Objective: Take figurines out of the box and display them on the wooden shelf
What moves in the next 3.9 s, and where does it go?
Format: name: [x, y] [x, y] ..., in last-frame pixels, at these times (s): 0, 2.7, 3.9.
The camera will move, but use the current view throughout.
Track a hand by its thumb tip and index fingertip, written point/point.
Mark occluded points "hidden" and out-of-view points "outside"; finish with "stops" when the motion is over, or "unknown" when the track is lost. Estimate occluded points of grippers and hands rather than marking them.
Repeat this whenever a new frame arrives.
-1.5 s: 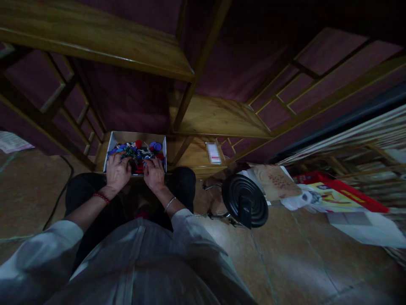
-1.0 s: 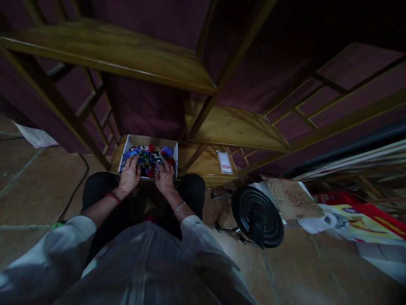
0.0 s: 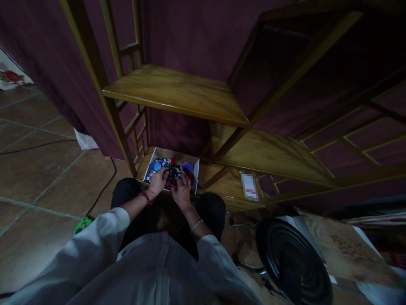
left hand: [167, 173]/[169, 169] [176, 179]/[178, 174] [171, 175]/[174, 173]
right hand: [174, 185]/[175, 178] [186, 174]/[187, 171] [184, 176]/[183, 172]

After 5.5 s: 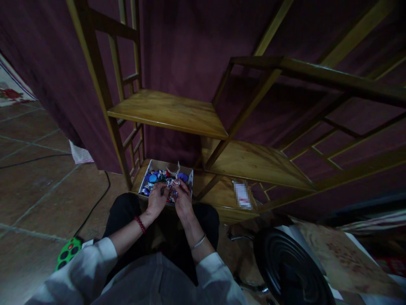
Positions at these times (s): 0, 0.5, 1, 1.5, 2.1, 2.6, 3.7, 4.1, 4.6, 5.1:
clear crystal deer figurine: [173, 186] [172, 184] [170, 183] [170, 184] [167, 179] [169, 178] [174, 178] [174, 181] [178, 181] [188, 181]
left hand: [167, 188]/[168, 186] [167, 187]/[169, 186] [163, 186]/[163, 180] [165, 185]/[167, 180] [164, 180]/[166, 176] [163, 178]/[166, 172] [164, 179]/[169, 173] [163, 180]/[168, 175] [167, 180]/[171, 174] [170, 179]/[176, 173]
right hand: [176, 184]/[177, 179] [177, 184]/[178, 178] [177, 183]/[177, 180] [176, 182]/[176, 179] [177, 179]/[175, 173] [178, 180]/[177, 173] [181, 183]/[181, 177] [181, 187]/[182, 178] [186, 190]/[187, 179] [196, 189]/[193, 175]

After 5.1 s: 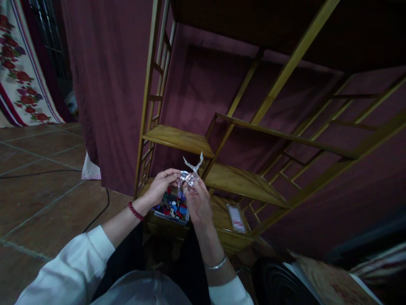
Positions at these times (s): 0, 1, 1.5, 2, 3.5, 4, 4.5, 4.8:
clear crystal deer figurine: [190, 177] [195, 170] [196, 170] [195, 171] [223, 164] [247, 161] [274, 160] [282, 161]
left hand: [180, 175]/[183, 174] [189, 178]/[187, 173] [192, 177]/[191, 172] [196, 179]/[197, 174] [224, 175]/[226, 172] [248, 170]/[251, 165] [283, 169]/[277, 171] [291, 171]/[284, 171]
right hand: [195, 180]/[193, 174] [196, 178]/[198, 170] [203, 180]/[201, 169] [203, 181]/[201, 171] [232, 175]/[230, 167] [258, 171]/[255, 166] [282, 169]/[277, 164] [288, 170]/[284, 166]

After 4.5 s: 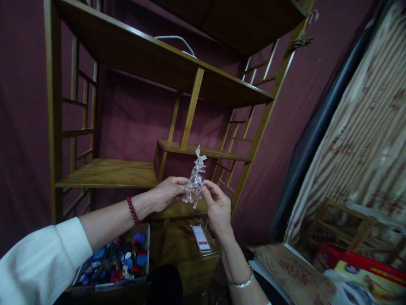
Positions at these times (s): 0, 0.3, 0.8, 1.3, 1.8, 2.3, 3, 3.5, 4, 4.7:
clear crystal deer figurine: [195, 180] [202, 179] [218, 173] [229, 166] [226, 163] [232, 157] [241, 143] [237, 137] [234, 133] [232, 133]
left hand: [199, 190]/[199, 191] [206, 189]/[205, 189] [221, 180]/[219, 184] [234, 173]/[231, 177] [233, 173]/[230, 175] [234, 166]/[232, 168] [234, 154]/[236, 154] [228, 146]/[230, 144] [226, 143]/[229, 141] [232, 144]/[233, 143]
right hand: [203, 187]/[201, 182] [208, 186]/[207, 182] [220, 179]/[220, 174] [234, 176]/[233, 167] [233, 176]/[228, 174] [232, 169]/[231, 167] [240, 154]/[239, 156] [233, 145]/[236, 149] [230, 143]/[232, 145] [228, 141]/[229, 143]

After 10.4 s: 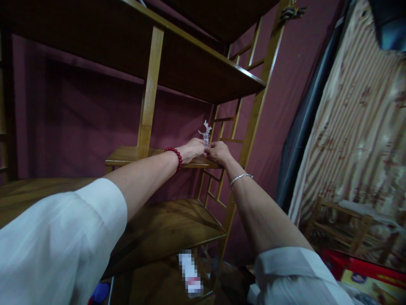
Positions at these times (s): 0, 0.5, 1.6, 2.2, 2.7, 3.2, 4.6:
left hand: [210, 153]/[215, 151] [210, 153]/[217, 152] [210, 152]/[215, 151] [210, 152]/[215, 151] [210, 152]/[214, 151] [206, 145]/[206, 145] [204, 167]/[212, 167]
right hand: [206, 151]/[205, 152] [206, 150]/[206, 152] [201, 151]/[203, 151] [202, 151]/[204, 151] [201, 151]/[204, 152] [204, 150]/[204, 152] [215, 153]/[214, 154]

